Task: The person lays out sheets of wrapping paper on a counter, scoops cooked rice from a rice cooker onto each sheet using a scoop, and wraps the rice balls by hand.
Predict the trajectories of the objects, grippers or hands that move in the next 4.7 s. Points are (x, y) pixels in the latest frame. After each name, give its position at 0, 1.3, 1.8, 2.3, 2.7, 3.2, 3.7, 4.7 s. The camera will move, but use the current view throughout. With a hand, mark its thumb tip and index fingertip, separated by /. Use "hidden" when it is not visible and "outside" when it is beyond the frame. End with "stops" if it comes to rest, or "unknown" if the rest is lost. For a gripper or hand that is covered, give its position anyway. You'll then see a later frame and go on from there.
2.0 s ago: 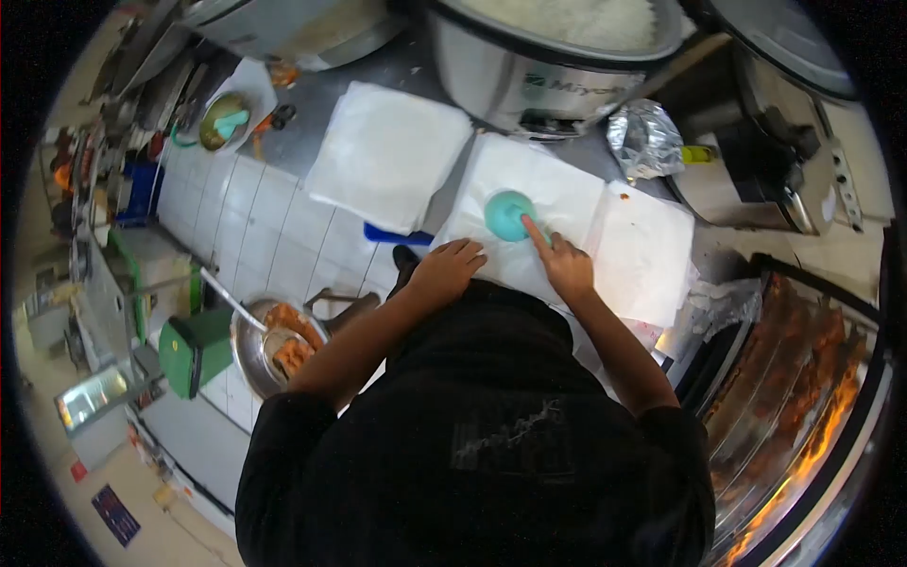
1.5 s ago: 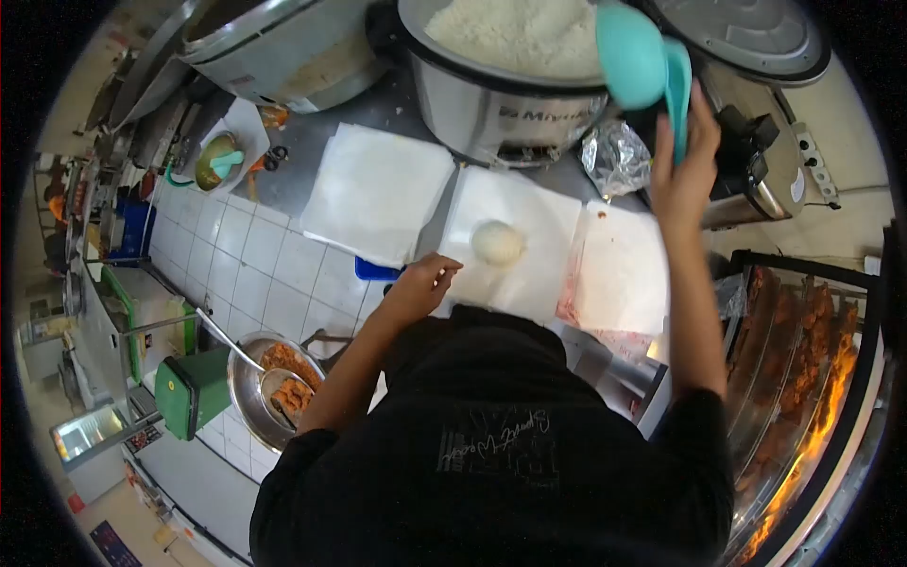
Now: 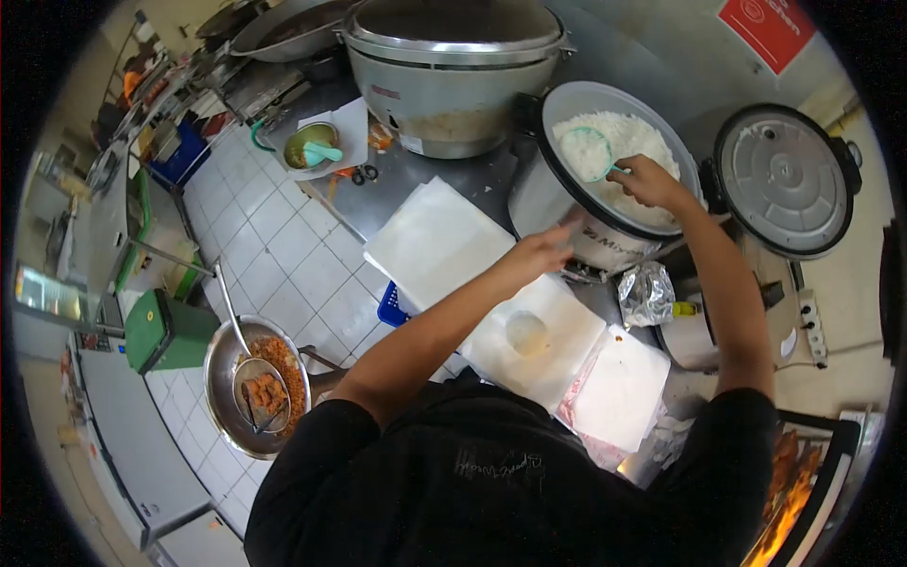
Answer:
teal plastic rice scoop: (595, 157) (449, 248) (494, 226) (551, 199) (606, 175) stops
white rice ball: (582, 150) hidden (436, 245) stops
left hand: (557, 253)/(564, 243) (400, 297)/(414, 284) (436, 346)/(453, 329) (467, 357)/(481, 344) (470, 346)/(476, 342) (477, 347)/(482, 341) (491, 342)/(507, 328) (479, 349)/(504, 326)
right hand: (610, 175)/(616, 179) (453, 272)/(450, 242) (591, 235)/(606, 228) (514, 388)/(517, 370) (517, 384)/(517, 372) (511, 386)/(518, 370) (524, 373)/(527, 370) (567, 319)/(572, 314)

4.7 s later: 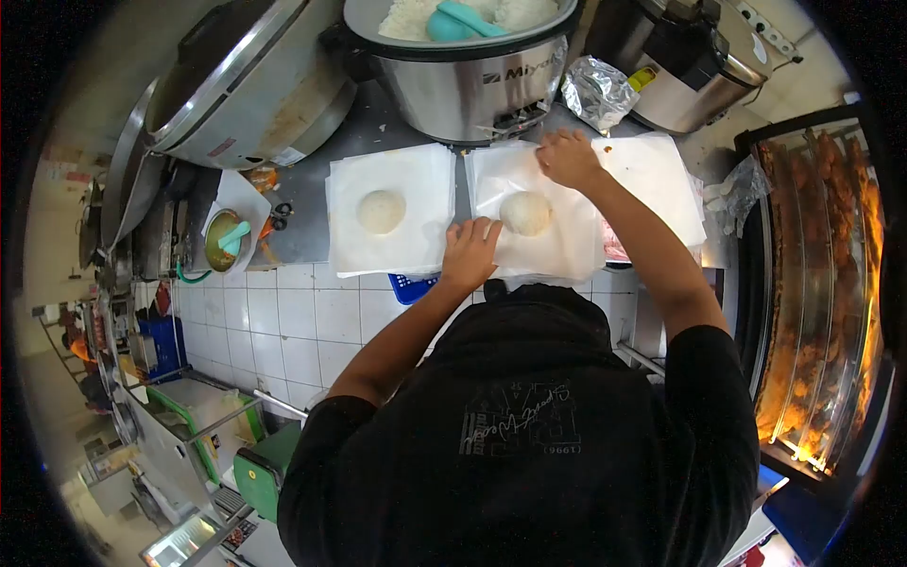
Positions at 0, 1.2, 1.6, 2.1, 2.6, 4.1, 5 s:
white wrapping paper sheet: (533, 211) (532, 213) (532, 214) (529, 213) (523, 216) (510, 293) (659, 216)
left hand: (495, 262)/(497, 224) (497, 259)/(499, 234) (503, 238)/(507, 226) (502, 208)/(495, 209) (502, 222)/(503, 210) (501, 292)/(496, 277) (339, 265)/(332, 266)
right hand: (547, 170)/(547, 162) (518, 185)/(518, 177) (525, 236)/(528, 223) (556, 213)/(564, 212) (550, 224)/(553, 215) (520, 315)/(505, 273) (475, 214)/(468, 194)

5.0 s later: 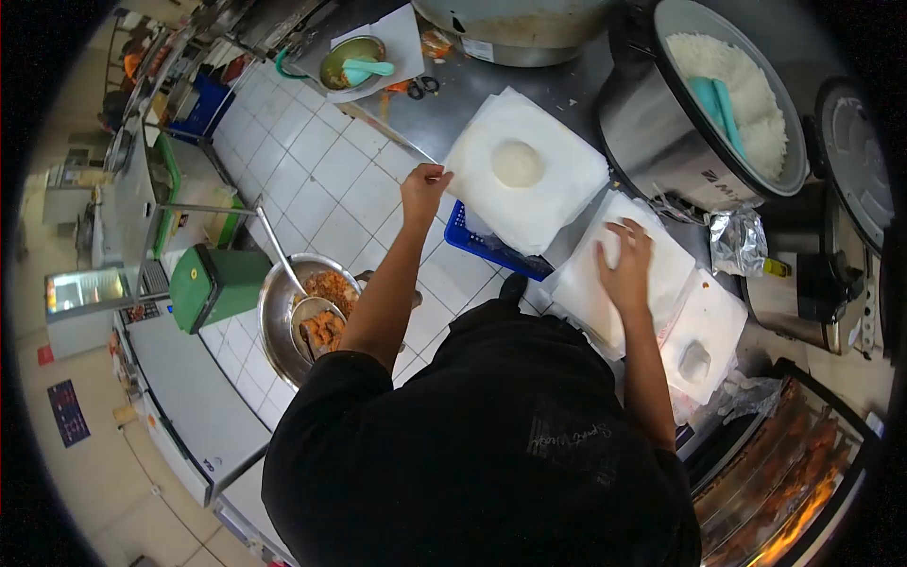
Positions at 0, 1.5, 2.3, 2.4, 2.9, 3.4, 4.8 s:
white wrapping paper sheet: (523, 169) (517, 170) (516, 162) (517, 163) (519, 163) (518, 163) (561, 346)
left hand: (447, 174)/(439, 170) (451, 179)/(462, 168) (492, 128)/(486, 126) (493, 127)/(486, 126) (501, 144)/(503, 137) (486, 160)/(499, 148) (552, 369)/(561, 349)
right hand: (602, 246)/(611, 228) (524, 132)/(525, 128) (530, 184)/(540, 183) (540, 176)/(547, 181) (542, 172)/(558, 159) (541, 186)/(543, 180) (576, 384)/(583, 335)

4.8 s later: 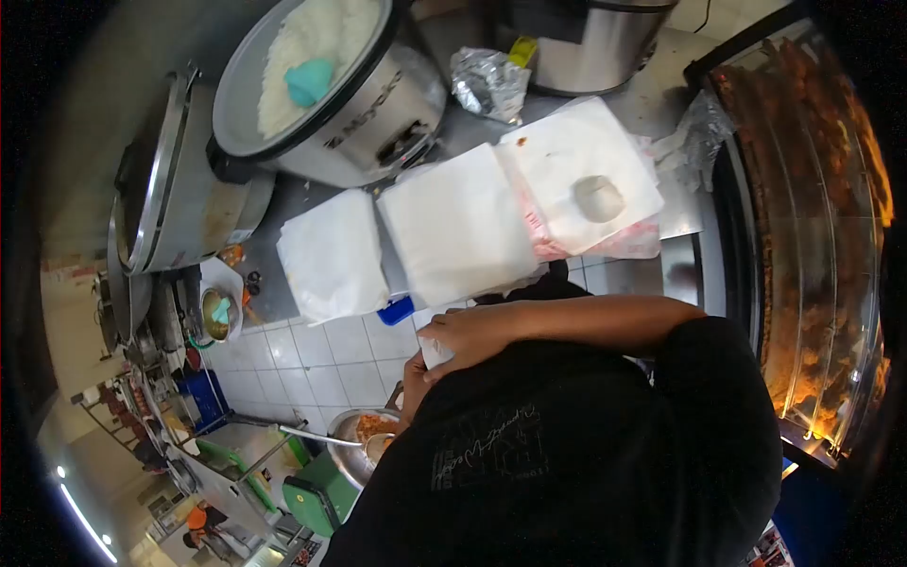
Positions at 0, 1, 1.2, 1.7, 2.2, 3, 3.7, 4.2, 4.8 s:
teal plastic rice scoop: (309, 81) (309, 81) (309, 81) (309, 81) (304, 87) (289, 90) (286, 110) (280, 47) (447, 232)
white wrapping paper sheet: (437, 347) (554, 155) (572, 124) (597, 143) (621, 162) stops
white rice ball: hidden hidden hidden hidden hidden hidden (278, 124) (264, 54) (380, 164)
left hand: (450, 367)/(444, 346) (519, 355)/(513, 369) (513, 372)/(503, 373) (478, 354)/(472, 351) (314, 220)/(301, 199) (299, 188)/(278, 155) (308, 188)/(277, 158) (436, 292)/(423, 271) (447, 309)/(443, 285)
right hand: (435, 378)/(425, 332) (527, 143)/(517, 142) (567, 121)/(568, 106) (554, 116)/(551, 107) (299, 90)/(302, 67) (280, 85)/(291, 66) (279, 98)/(301, 88) (310, 29)/(341, 47) (489, 249)/(449, 234)

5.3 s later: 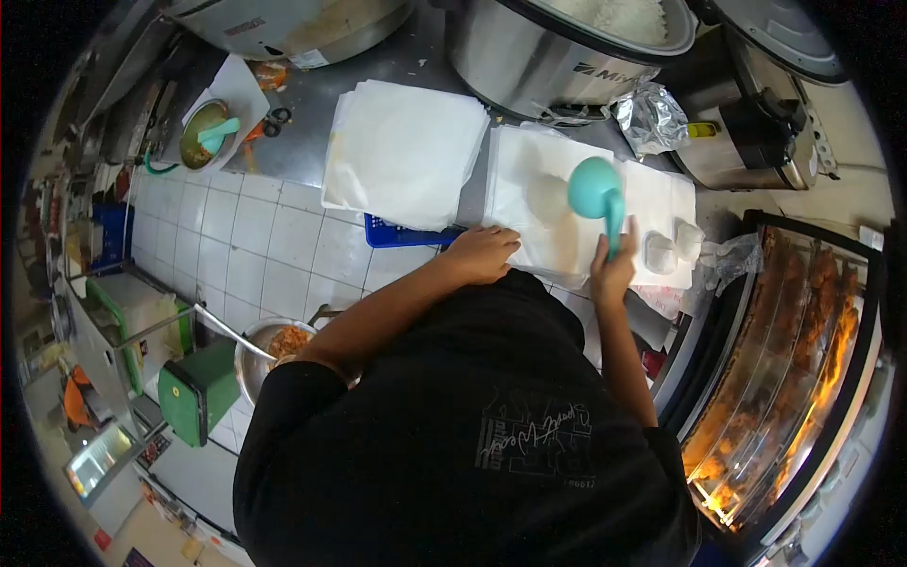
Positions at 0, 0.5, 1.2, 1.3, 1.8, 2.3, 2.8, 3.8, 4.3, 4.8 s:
teal plastic rice scoop: (598, 193) outside (552, 1) (549, 7) outside outside (399, 157) hidden hidden hidden
white rice ball: hidden hidden hidden hidden outside outside (443, 46) (394, 156) stops
left hand: (505, 266)/(518, 245) (502, 107)/(493, 71) (530, 69)/(526, 52) (532, 67)/(523, 54) (523, 77)/(522, 58) (414, 225)/(406, 197) (407, 223)/(403, 200) (487, 262)/(501, 240) (506, 237)/(504, 231) (507, 234)/(507, 230)
right hand: (604, 234)/(628, 214) outside outside (589, 3)/outside (568, 2)/outside (535, 10)/(510, 25) (429, 176)/(392, 153) (582, 226)/(585, 217) (528, 250)/(527, 236) (535, 242)/(531, 239)

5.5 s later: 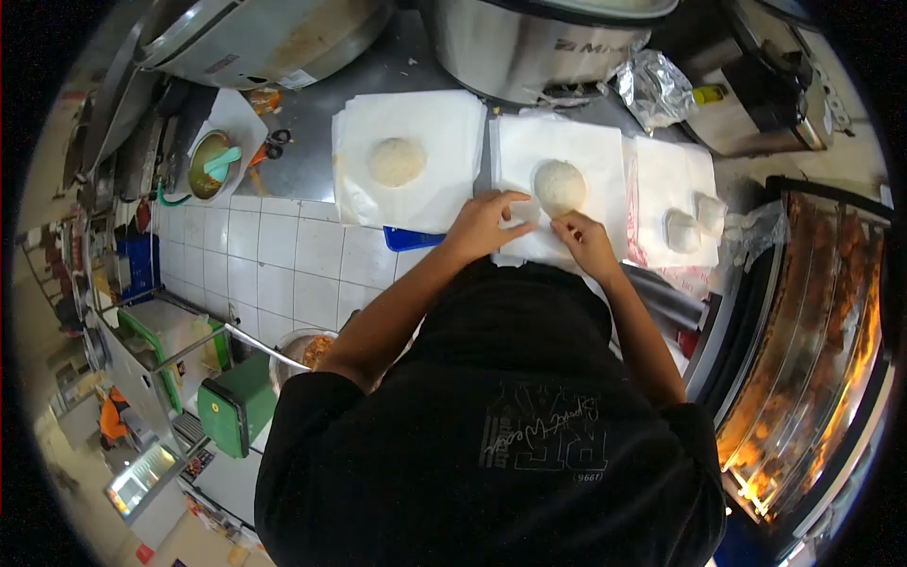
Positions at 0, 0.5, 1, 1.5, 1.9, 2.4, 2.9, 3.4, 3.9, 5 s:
white wrapping paper sheet: (561, 184) (565, 181) (562, 184) (557, 205) (560, 187) (559, 177) (568, 187) (559, 184) (557, 186) (553, 247)
left hand: (530, 229)/(527, 206) (546, 221)/(520, 184) (532, 245)/(491, 221) (543, 223)/(538, 215) (531, 231)/(529, 226) (536, 227)/(538, 211) (553, 206)/(552, 191) (540, 178)/(530, 175) (534, 186)/(535, 178) (536, 256)/(534, 218)
right hand: (555, 227)/(555, 224) (560, 223)/(560, 220) (565, 225)/(565, 224) (559, 181)/(537, 169) (542, 146)/(537, 136) (566, 165)/(559, 148) (577, 216)/(575, 192) (590, 188)/(594, 183) (583, 203)/(584, 192) (571, 215)/(565, 194)

